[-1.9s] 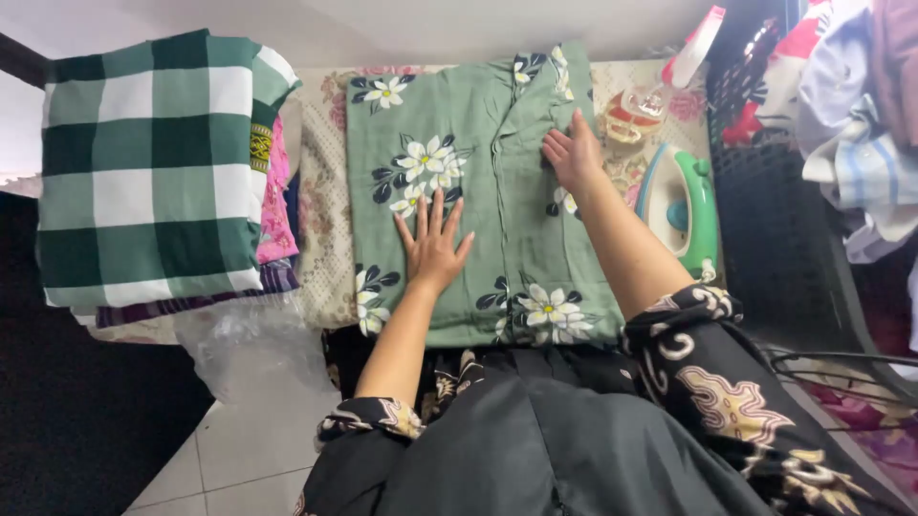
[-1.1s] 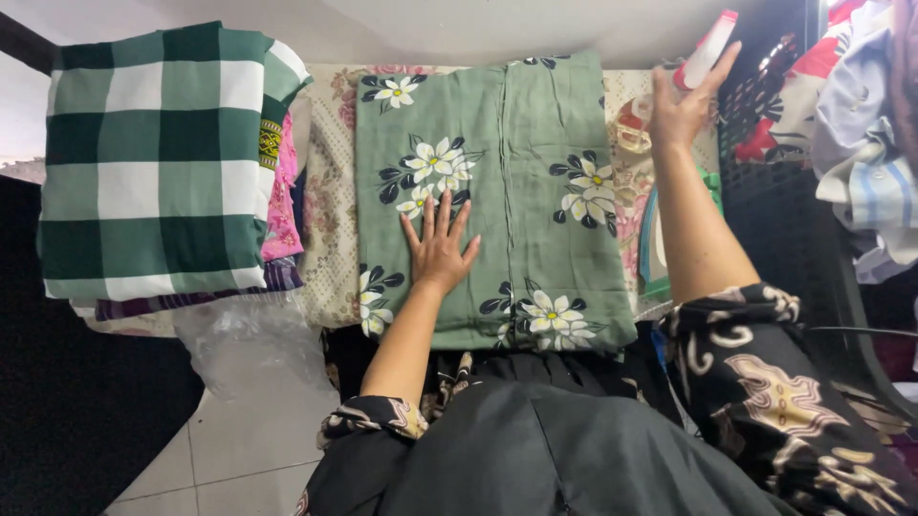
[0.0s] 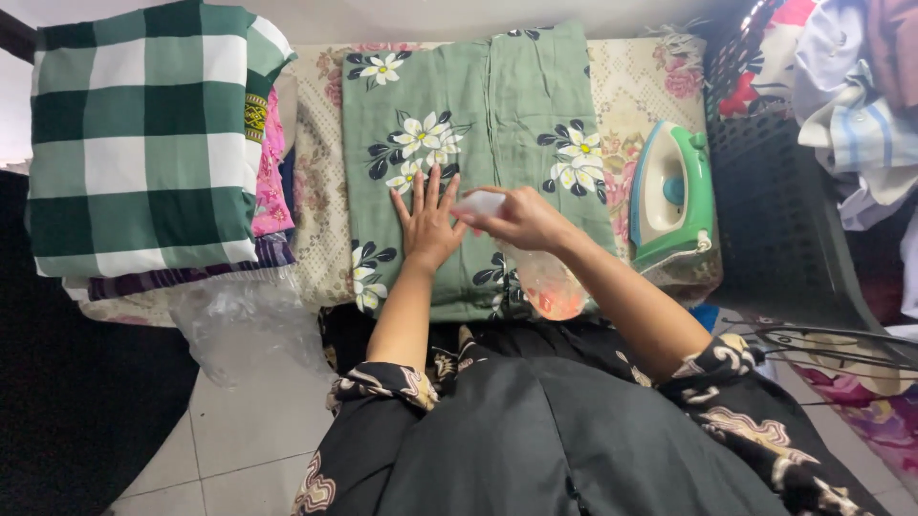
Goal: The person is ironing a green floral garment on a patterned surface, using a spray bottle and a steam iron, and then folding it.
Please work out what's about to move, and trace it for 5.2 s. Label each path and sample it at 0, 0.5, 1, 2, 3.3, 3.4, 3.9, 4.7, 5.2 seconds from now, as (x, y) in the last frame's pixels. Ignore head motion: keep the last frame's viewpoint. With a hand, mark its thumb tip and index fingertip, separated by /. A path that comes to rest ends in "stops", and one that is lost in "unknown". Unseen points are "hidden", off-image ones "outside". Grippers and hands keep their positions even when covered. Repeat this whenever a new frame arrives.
clear spray bottle: (534, 264) (596, 300) (620, 146) (652, 82) stops
green and white steam iron: (673, 192) (673, 192) (673, 192) (667, 185) (566, 212) (575, 186) (572, 227) (432, 198) (586, 201)
left hand: (465, 219)/(455, 179) (464, 212)/(457, 177) (467, 210)/(454, 174) (466, 208)/(460, 173) (462, 207)/(455, 174) (462, 207)/(455, 174) (421, 206)/(406, 177) (352, 204)/(348, 203) (450, 209)/(459, 167)
right hand: (462, 224)/(482, 232) (533, 247)/(528, 237) (592, 78)/(627, 59) (671, 179)/(714, 129) (556, 211)/(578, 191) (563, 180)/(588, 164) (566, 223)/(583, 199) (410, 200)/(423, 172) (575, 197)/(601, 179)

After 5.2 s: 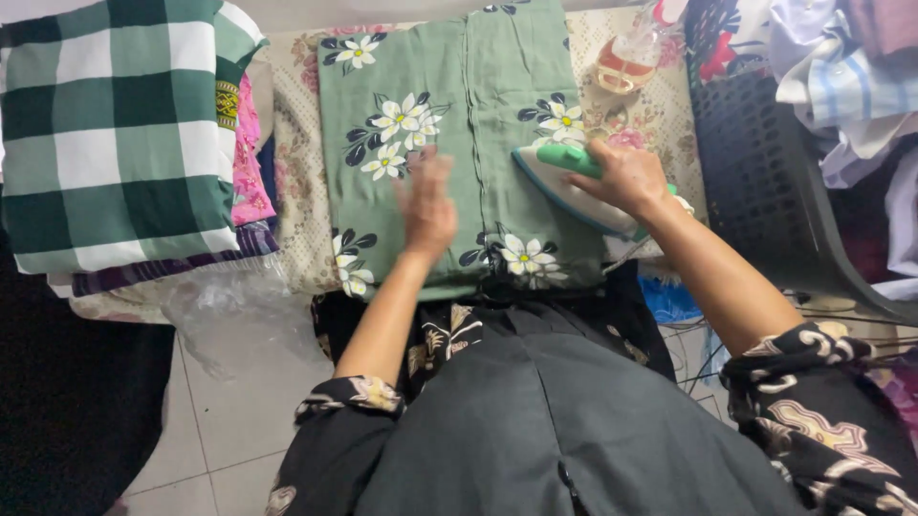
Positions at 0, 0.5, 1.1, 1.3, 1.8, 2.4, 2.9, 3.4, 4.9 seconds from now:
green floral garment: (453, 155) (453, 155) (453, 155) (453, 155) (459, 159) (474, 190) (499, 199) stops
green and white steam iron: (579, 186) (568, 186) (649, 183) (664, 177) (704, 210) stops
left hand: (442, 200)/(449, 156) (513, 257)/(521, 224) (509, 255)/(511, 220) (452, 220)/(433, 186) (353, 212)/(316, 187) (358, 263)/(324, 229) (420, 238)/(405, 210) (428, 296)/(414, 268) (430, 248)/(415, 218)
right hand: (570, 181)/(597, 161) (551, 182)/(572, 159) (642, 165)/(675, 155) (657, 157)/(692, 105) (561, 208)/(570, 173) (585, 289)/(587, 253) (549, 237)/(567, 207) (552, 295)/(566, 267) (572, 245)/(582, 222)

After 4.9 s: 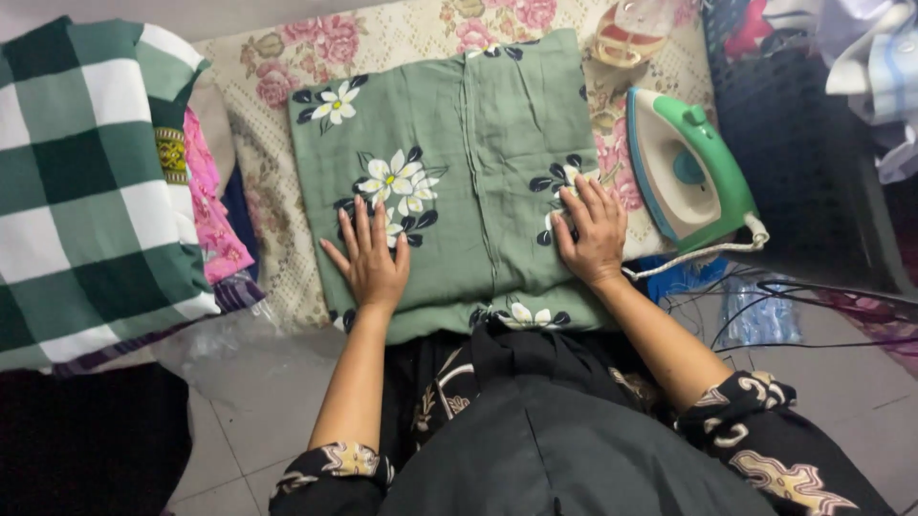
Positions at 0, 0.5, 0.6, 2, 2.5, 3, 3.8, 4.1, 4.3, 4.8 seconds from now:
green and white steam iron: (688, 169) (688, 169) (688, 169) (688, 169) (676, 141) (532, 77) (558, 97) (488, 124) (460, 100) (384, 92)
left hand: (401, 235)/(380, 205) (409, 218)/(388, 186) (411, 214)/(390, 182) (411, 206)/(388, 174) (408, 208)/(377, 171) (516, 207)/(510, 162) (514, 210)/(506, 160) (397, 158)/(382, 125) (367, 148)/(339, 115) (323, 153)/(286, 123)
right hand: (552, 215)/(561, 189) (559, 199)/(566, 178) (560, 196)/(568, 177) (584, 166)/(588, 150) (676, 128)/(711, 114) (522, 59)/(558, 45) (560, 73)/(590, 59) (480, 117)/(500, 89) (444, 96)/(477, 73) (370, 85)/(393, 60)

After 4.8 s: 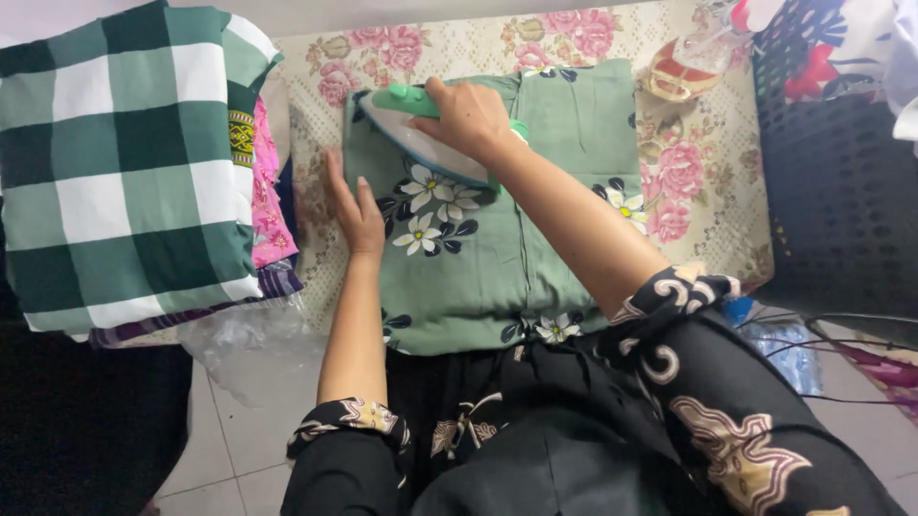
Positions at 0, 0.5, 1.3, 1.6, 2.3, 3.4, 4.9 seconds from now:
green and white steam iron: (433, 135) (444, 221) (578, 214) (626, 162) (613, 217) (579, 160) (471, 220)
left hand: (362, 184)/(330, 152) (321, 183)/(306, 158) (472, 209)/(460, 173) (453, 209)/(432, 170) (451, 210)/(430, 172) (450, 207)/(429, 169) (388, 205)/(354, 181)
right hand: (416, 122)/(441, 99) (431, 219)/(446, 192) (581, 207)/(605, 187) (630, 139)/(668, 133) (613, 209)/(637, 185) (574, 145)/(606, 124) (443, 211)/(462, 183)

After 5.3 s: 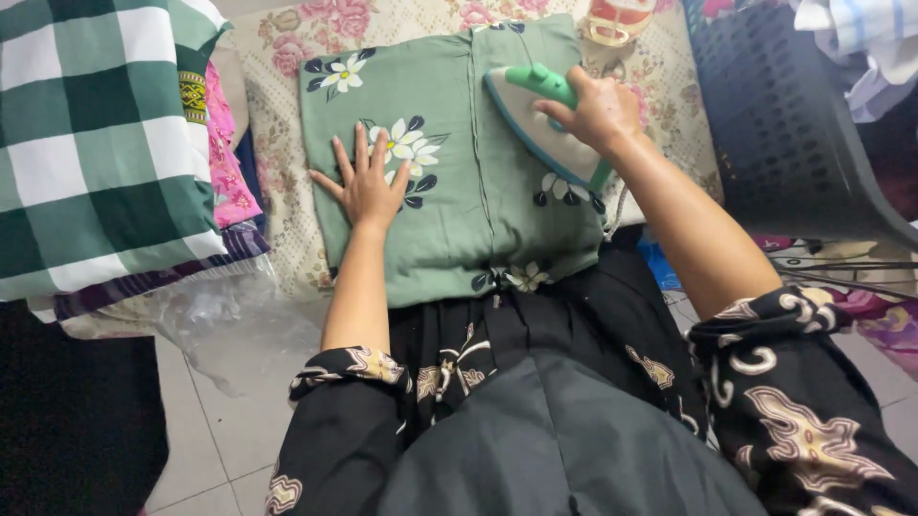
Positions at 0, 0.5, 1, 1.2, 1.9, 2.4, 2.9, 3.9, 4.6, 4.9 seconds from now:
green floral garment: (450, 163) (450, 163) (450, 163) (450, 163) (464, 165) (446, 112) (453, 109) (460, 148) (450, 130) (450, 130)
clear spray bottle: (620, 17) (620, 17) (620, 17) (620, 17) (620, 17) (620, 17) (620, 17) (620, 17) outside (598, 6)
green and white steam iron: (548, 123) (583, 158) (637, 129) (667, 112) (665, 92) stops
left hand: (406, 164)/(383, 132) (405, 168)/(382, 134) (407, 163)/(381, 129) (404, 162)/(375, 129) (354, 95)/(326, 103) (313, 18)/outside (354, 206)/(332, 199) (367, 287)/(344, 273) (390, 161)/(366, 131) (386, 159)/(362, 129)
right hand: (540, 107)/(572, 91) (583, 149)/(605, 132) (641, 117)/(675, 107) (670, 95)/(714, 55) (544, 67)/(553, 54) outside (585, 174)/(619, 139) (595, 235)/(610, 212) outside outside

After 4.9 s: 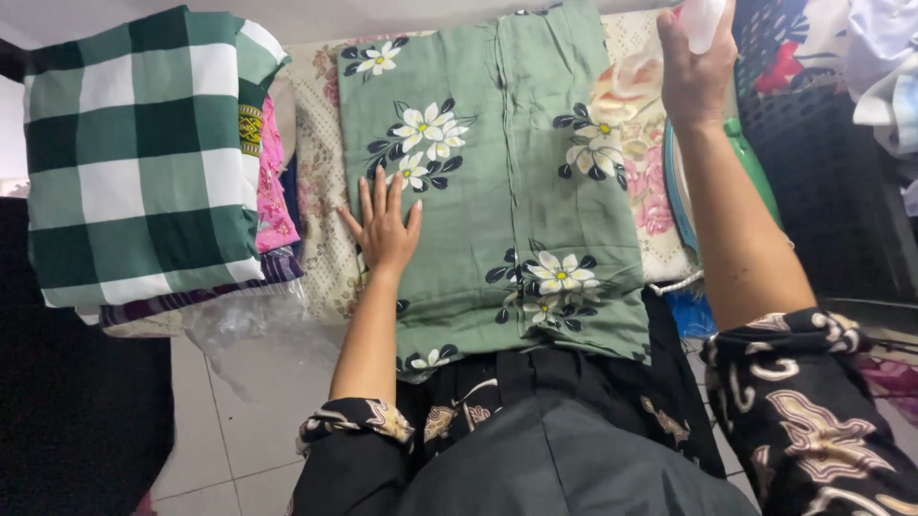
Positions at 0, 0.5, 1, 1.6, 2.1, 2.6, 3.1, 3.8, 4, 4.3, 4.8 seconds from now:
clear spray bottle: (648, 79) (547, 279) (668, 172) (680, 70) stops
green and white steam iron: (711, 186) (711, 186) (711, 186) (711, 186) (671, 188) (548, 165) (527, 158) (487, 218) (558, 192) (581, 241) (476, 162)
left hand: (418, 204)/(397, 174) (422, 207)/(392, 176) (426, 208)/(395, 175) (425, 208)/(394, 176) (424, 205)/(392, 172) (424, 205)/(392, 171) (410, 201)/(386, 170) (387, 196)/(360, 170) (395, 199)/(364, 173) (408, 203)/(380, 175) (403, 205)/(374, 179)
right hand: (668, 23)/outside (496, 219)/(519, 212) (676, 105)/(714, 69) (699, 111)/(743, 60) (660, 156)/(707, 154) (542, 153)/(576, 127) (519, 192)/(531, 161) (472, 217)/(488, 181) (543, 176)/(576, 147) (582, 231)/(595, 198) (463, 136)/(486, 118)

